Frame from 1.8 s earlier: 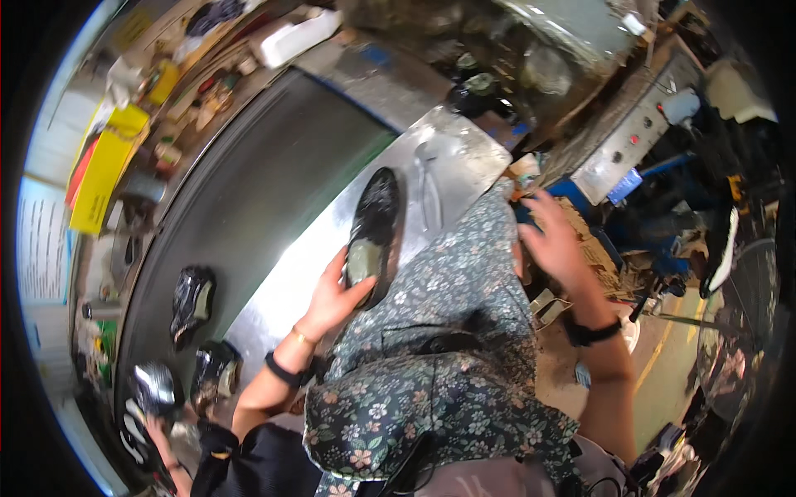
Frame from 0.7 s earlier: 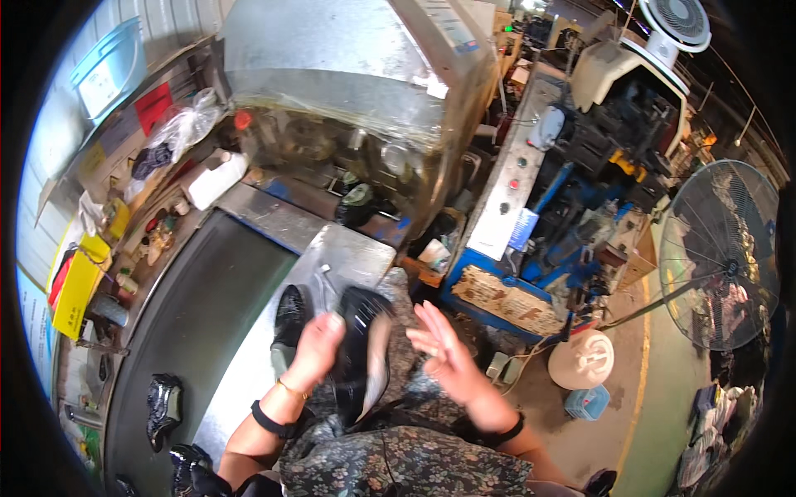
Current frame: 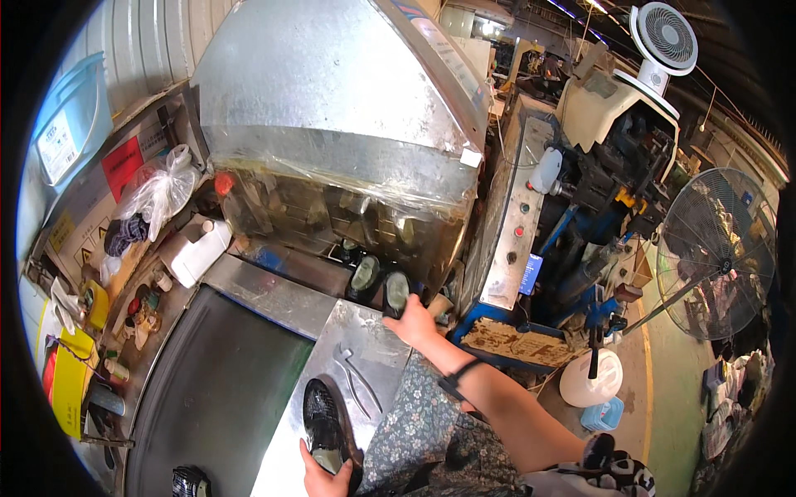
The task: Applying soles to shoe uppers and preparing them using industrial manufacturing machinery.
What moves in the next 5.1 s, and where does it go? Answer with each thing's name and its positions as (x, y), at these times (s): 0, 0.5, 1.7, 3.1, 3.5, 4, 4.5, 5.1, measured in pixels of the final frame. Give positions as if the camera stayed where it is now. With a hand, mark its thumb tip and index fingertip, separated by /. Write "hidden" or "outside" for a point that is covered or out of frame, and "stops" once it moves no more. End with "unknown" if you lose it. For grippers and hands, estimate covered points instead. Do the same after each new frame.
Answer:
black glossy loafer on a last: (328, 432) outside (630, 236) hidden (639, 244) stops
black glossy loafer on a last: (396, 296) (390, 278) stops
black patterned loafer on a last: (190, 482) (190, 482) (190, 482) (184, 478) (189, 451) (251, 453) (473, 484) (464, 457)
left hand: (338, 444)/(308, 426) (314, 451)/(326, 439) (406, 470)/(407, 457) (186, 477)/(193, 484) (213, 463)/(183, 447) (247, 472)/(256, 455) (414, 384)/(432, 390) (399, 383)/(400, 368)
right hand: (390, 319)/(415, 299) outside/(366, 478) (608, 267)/(626, 238) (523, 354)/(523, 347) (519, 425)/(517, 421) (448, 394)/(442, 381) (432, 427)/(437, 400) (415, 400)/(419, 372)

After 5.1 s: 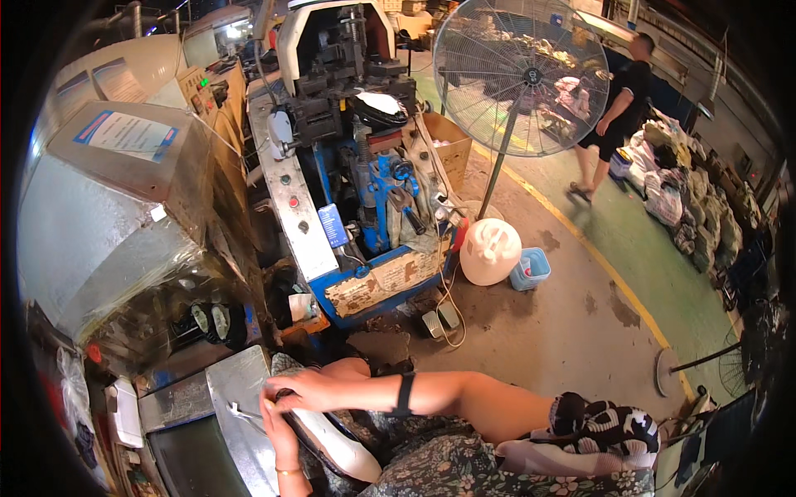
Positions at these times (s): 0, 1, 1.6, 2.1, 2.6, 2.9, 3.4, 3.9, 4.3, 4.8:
black patterned loafer on a last: (328, 437) (314, 440) (308, 443) (299, 454) (335, 483) (338, 473) (348, 473) (340, 468) (349, 463) (362, 463)
metal lasting pliers: (246, 416) (246, 416) (246, 416) (246, 416) (255, 417) (276, 400) (369, 434) (352, 444) (373, 447) (384, 448)
left hand: (269, 403)/(267, 389) (297, 406)/(285, 396) (269, 421)/(286, 428) (325, 453)/(304, 430) (360, 467)/(341, 460) (363, 466)/(340, 462) (337, 457)/(335, 470) (348, 466)/(342, 462) (352, 466)/(349, 455) (364, 448)/(363, 442)
right hand: (279, 410)/(267, 386) (321, 410)/(327, 400) (305, 424)/(305, 405) (305, 401)/(299, 372) (272, 434)/(274, 421) (307, 399)/(318, 406) (411, 430)/(405, 434) (388, 442)/(398, 428) (409, 448)/(408, 439) (427, 440)/(428, 426)

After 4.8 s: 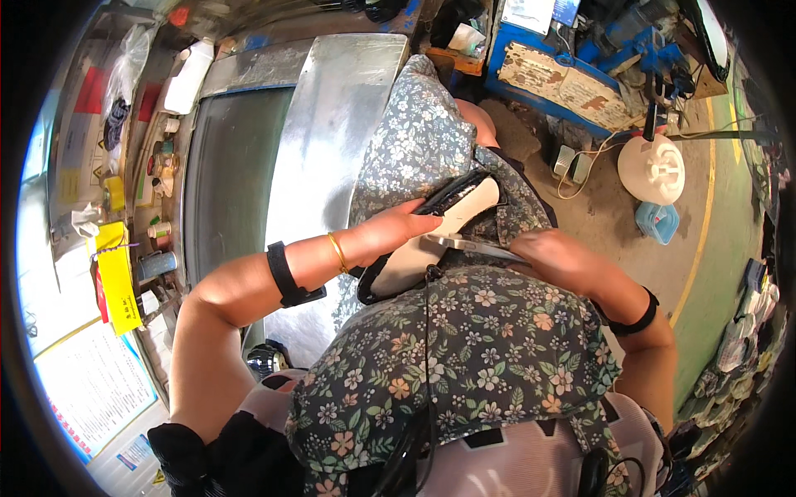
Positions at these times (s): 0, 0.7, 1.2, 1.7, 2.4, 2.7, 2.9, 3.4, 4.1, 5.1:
black glossy loafer on a last: (710, 35) (710, 35) (710, 35) hidden outside (414, 170) (433, 222) (333, 13) (303, 15) (303, 15)
black patterned loafer on a last: (429, 239) (380, 231) (327, 151) (319, 148) (319, 148) (319, 148) (319, 148) (337, 143) outside hidden
metal lasting pliers: (473, 247) (420, 194) (364, 72) (339, 81) stops
left hand: (441, 221)/(440, 209) (366, 259)/(383, 204) (377, 234)/(379, 209) (375, 227)/(379, 212) (438, 124)/(442, 98) (417, 146)/(399, 136) (403, 214)/(385, 163) (347, 138)/(305, 128) (419, 170)/(414, 129) (424, 199)/(423, 179)
right hand: (508, 273)/(521, 258) (455, 223)/(474, 214) (373, 98)/(378, 80) unknown

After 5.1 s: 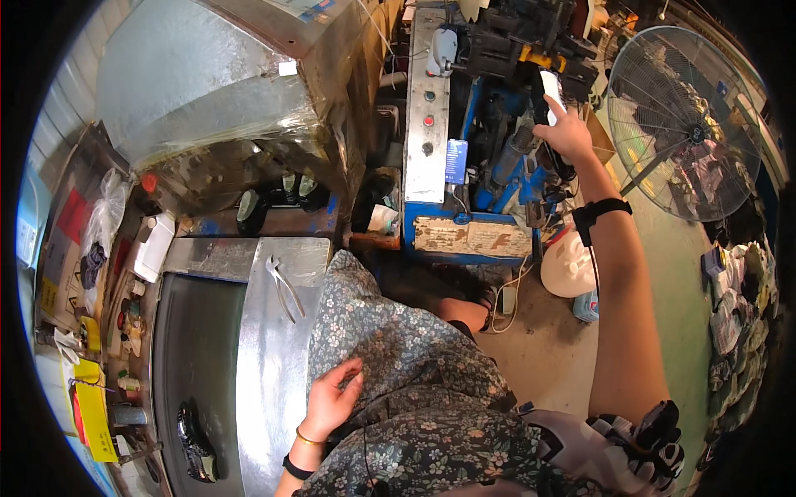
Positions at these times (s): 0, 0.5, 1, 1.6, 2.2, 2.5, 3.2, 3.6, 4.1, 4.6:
black patterned loafer on a last: (553, 114) (530, 79) (538, 90) (553, 110) stops
black patterned loafer on a last: (195, 441) (195, 441) (189, 438) (191, 382) (359, 381) (369, 371) (355, 372) (359, 361) (328, 368) (332, 367)
left hand: (359, 379)/(356, 364) (225, 441)/(212, 433) (206, 432)/(175, 431) (214, 397)/(199, 383) (320, 295)/(338, 296) (331, 299)/(347, 296) (340, 335)/(333, 316) (348, 319)/(341, 298) (317, 315)/(306, 323) (278, 308)/(315, 305)
right hand: (540, 130)/(549, 96) (522, 90)/(526, 67) (507, 182)/(496, 171) (345, 292)/(345, 282) (332, 339)/(334, 310) (343, 334)/(345, 313) (370, 335)/(366, 346) (367, 336)/(376, 317) (335, 339)/(345, 312) (356, 283)/(351, 306)

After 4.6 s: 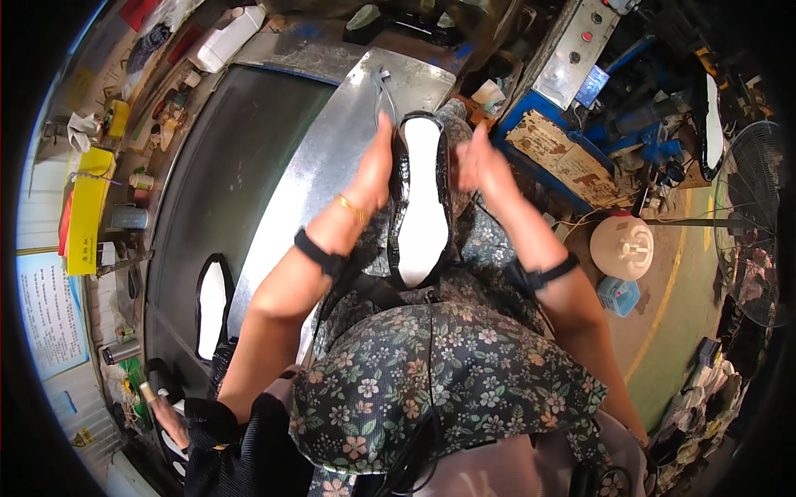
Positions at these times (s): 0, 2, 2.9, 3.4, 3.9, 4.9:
black patterned loafer on a last: (710, 124) (477, 151) (393, 23) stops
black patterned loafer on a last: (420, 199) (326, 171) (320, 166) (666, 95) (722, 123) (716, 111)
left hand: (380, 113)/(418, 129) (441, 104)/(466, 119) (337, 155)/(323, 143) (425, 200)/(423, 161) (400, 200)/(398, 176) (425, 217)/(427, 192)
right hand: (478, 126)/(452, 150) (536, 217)/(544, 138) (383, 103)/(392, 77) (659, 137)/(676, 101) (718, 138)/(726, 114) (695, 123)/(712, 107)

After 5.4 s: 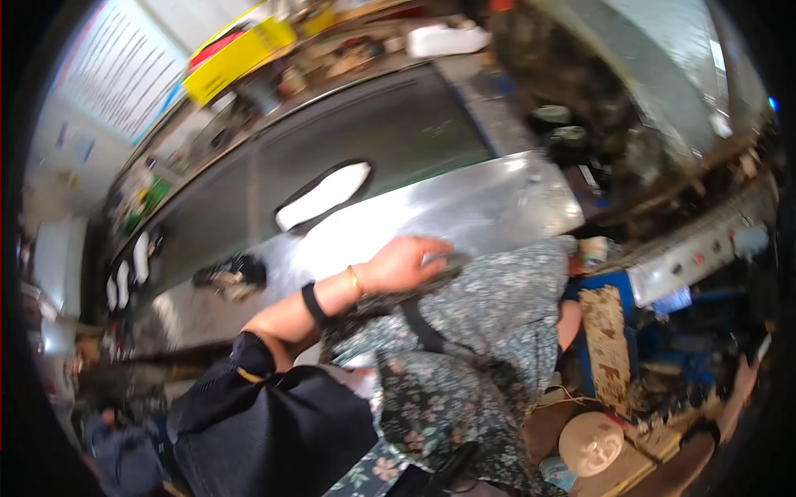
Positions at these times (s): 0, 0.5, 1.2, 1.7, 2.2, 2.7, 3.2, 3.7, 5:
black patterned loafer on a last: (760, 348) (757, 347) (745, 341) (745, 341) (745, 341) (745, 341) (745, 341) (745, 341) (733, 346)
black patterned loafer on a last: (323, 195) (309, 202) (477, 279) (542, 332) (508, 315) (502, 322) (492, 297) (494, 301) (430, 213)
left hand: (440, 267)/(449, 246) (343, 187)/(330, 188) (353, 347)/(453, 257) (562, 265)/(564, 286) (530, 262)/(542, 248) (523, 278)/(533, 264) (497, 240)/(477, 248) (534, 219)/(506, 230) (409, 292)/(426, 274)
right hand: (747, 352)/(759, 343) (700, 302)/(707, 291) (611, 229)/(601, 207) (535, 304)/(548, 292) (523, 307)/(515, 312) (513, 295)/(520, 306) (506, 273)/(522, 264) (558, 233)/(537, 246) (718, 349)/(734, 356)

